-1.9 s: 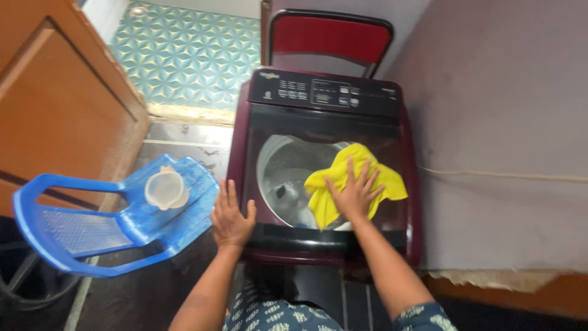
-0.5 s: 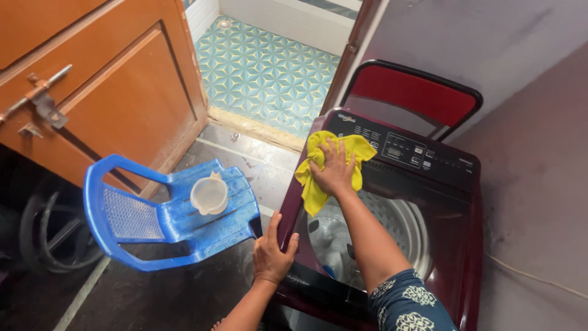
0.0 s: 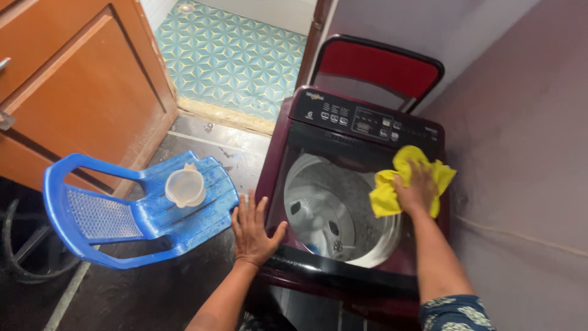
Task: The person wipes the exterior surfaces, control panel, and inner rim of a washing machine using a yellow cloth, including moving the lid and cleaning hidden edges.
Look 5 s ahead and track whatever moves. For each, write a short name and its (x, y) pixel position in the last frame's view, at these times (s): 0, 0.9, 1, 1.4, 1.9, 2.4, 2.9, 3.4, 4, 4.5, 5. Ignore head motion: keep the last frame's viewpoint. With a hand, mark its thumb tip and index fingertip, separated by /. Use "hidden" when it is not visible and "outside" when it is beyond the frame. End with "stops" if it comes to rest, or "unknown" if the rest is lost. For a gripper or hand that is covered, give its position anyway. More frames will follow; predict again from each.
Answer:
yellow cloth: (410, 181) (374, 327) outside (421, 282) (482, 130) (438, 123) (360, 23) (447, 58) (370, 29) (448, 59) (455, 81)
glass washing machine lid with black handle: (347, 210) (355, 219) (361, 224) (391, 212) (425, 118) (403, 95) (391, 84) (390, 86) (387, 79) (384, 84) (382, 81)
left hand: (284, 225)/(264, 198) (301, 282)/(317, 273) (303, 283)/(317, 272) (341, 241)/(353, 225) (412, 63)/(405, 48) (352, 14)/(355, 6) (328, 44)/(330, 33) (328, 45)/(333, 34) (324, 41)/(329, 31) stops
right hand: (389, 178)/(403, 159) outside/(385, 317) outside/(378, 316) (410, 279)/(443, 262) (483, 120)/(534, 82) (441, 112)/(466, 110) (338, 35)/outside (439, 55)/(450, 25) (359, 28)/outside (463, 44)/(472, 16) (455, 60)/(490, 50)

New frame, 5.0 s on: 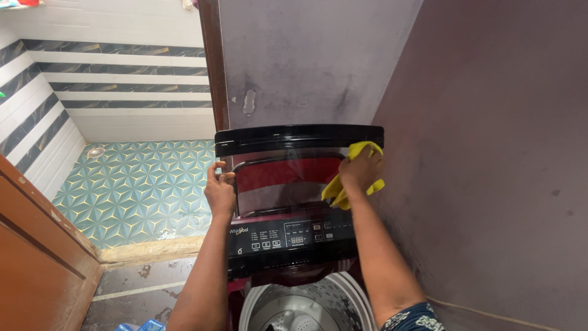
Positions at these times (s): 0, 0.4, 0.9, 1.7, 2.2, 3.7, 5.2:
yellow cloth: (354, 177) (352, 178) (275, 177) (276, 185) (303, 180) (278, 227) (259, 275)
glass washing machine lid with black handle: (297, 186) (301, 187) (308, 187) (309, 189) (304, 183) (314, 184) (308, 187)
left hand: (223, 176)/(225, 165) (228, 178)/(229, 167) (232, 177)/(234, 166) (219, 170)/(232, 165) (211, 171)/(230, 172) (229, 178)/(245, 183) (221, 181)/(237, 188)
right hand: (346, 160)/(369, 146) (347, 164)/(366, 146) (261, 181)/(260, 156) (255, 180)/(276, 159) (300, 184)/(292, 157) (251, 229)/(258, 207) (247, 292)/(242, 269)

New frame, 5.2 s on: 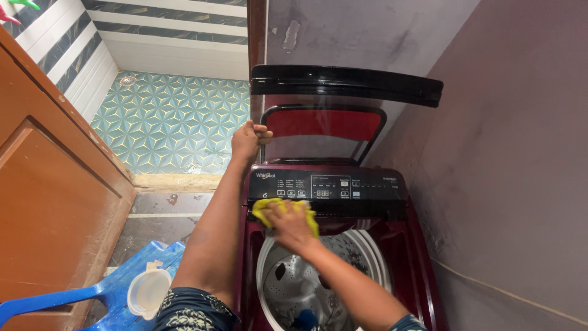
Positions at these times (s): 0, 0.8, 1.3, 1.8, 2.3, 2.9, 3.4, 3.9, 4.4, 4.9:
yellow cloth: (283, 216) (347, 277) (283, 288) (178, 257) (152, 254) (153, 259) (141, 269) (153, 268) (157, 280) (172, 283)
left hand: (247, 121)/(264, 130) (323, 255)/(313, 220) (275, 278)/(278, 261) (158, 262)/(161, 243) (104, 250)/(108, 244) (145, 267)/(146, 257) (144, 265)/(146, 258) (151, 274)/(146, 263) (160, 284)/(160, 271) (165, 275)/(174, 273)
right hand: (271, 230)/(267, 210) (357, 257)/(361, 243) (317, 239)/(315, 239) (196, 245)/(194, 230) (181, 231)/(181, 223) (140, 240)/(138, 236) (120, 246)/(119, 243) (139, 254)/(140, 246) (153, 284)/(159, 274) (169, 296)/(173, 288)

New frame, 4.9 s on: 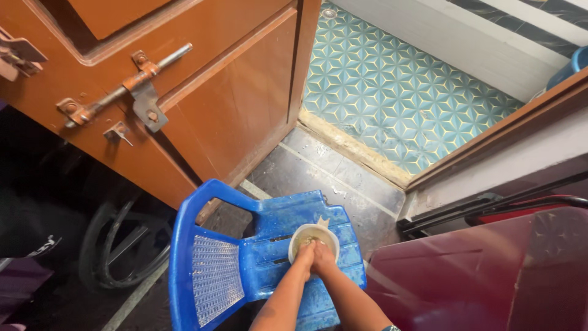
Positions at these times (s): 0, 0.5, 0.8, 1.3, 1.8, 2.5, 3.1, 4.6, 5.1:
yellow cloth: (311, 245) (313, 240) (322, 250) (309, 248) (313, 254) (392, 303) outside outside outside
left hand: (313, 234)/(316, 235) (305, 227)/(319, 233) (310, 233)/(317, 237) (306, 235)/(314, 238) (308, 231)/(312, 238) (382, 231)/(386, 230) outside outside outside
right hand: (303, 256)/(306, 248) (315, 247)/(312, 241) (329, 238)/(329, 236) (311, 244)/(306, 236) (307, 233)/(301, 243) (403, 327)/(401, 293) outside outside outside

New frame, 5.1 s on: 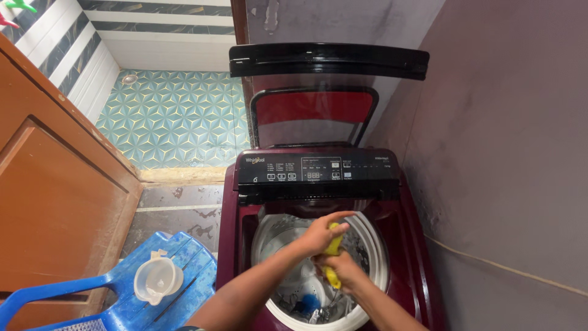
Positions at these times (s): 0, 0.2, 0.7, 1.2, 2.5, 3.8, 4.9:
yellow cloth: (333, 253) (328, 250) (319, 243) (311, 238) (315, 269) (349, 241) (308, 115)
left hand: (350, 228)/(355, 215) (334, 226)/(331, 212) (304, 214)/(302, 215) (306, 213)/(305, 215) (308, 249)/(319, 231) (283, 204)/(283, 192) (262, 174)/(240, 157)
right hand: (317, 259)/(316, 257) (318, 244)/(315, 241) (307, 245)/(313, 241) (313, 249)/(317, 226) (320, 282)/(347, 262) (377, 211)/(366, 196) (307, 116)/(304, 98)

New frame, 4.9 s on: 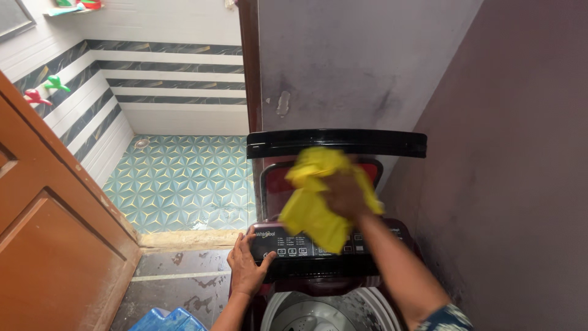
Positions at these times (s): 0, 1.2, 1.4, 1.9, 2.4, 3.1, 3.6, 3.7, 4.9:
yellow cloth: (323, 195) (373, 173) (415, 182) (315, 204) (403, 207) (285, 225) (381, 244) (407, 248) (386, 254)
left hand: (275, 254)/(253, 235) (281, 257)/(257, 232) (280, 258)/(257, 232) (281, 257)/(256, 234) (279, 256)/(255, 230) (245, 244)/(233, 232) (246, 242)/(222, 230) (242, 242)/(220, 230) (232, 240)/(221, 232)
right hand: (323, 196)/(320, 178) (364, 157)/(354, 138) (400, 163)/(401, 141) (271, 203)/(286, 181) (377, 189)/(395, 174) (261, 244)/(261, 222) (373, 274)/(370, 265) (394, 273)/(391, 265) (360, 267)/(364, 263)

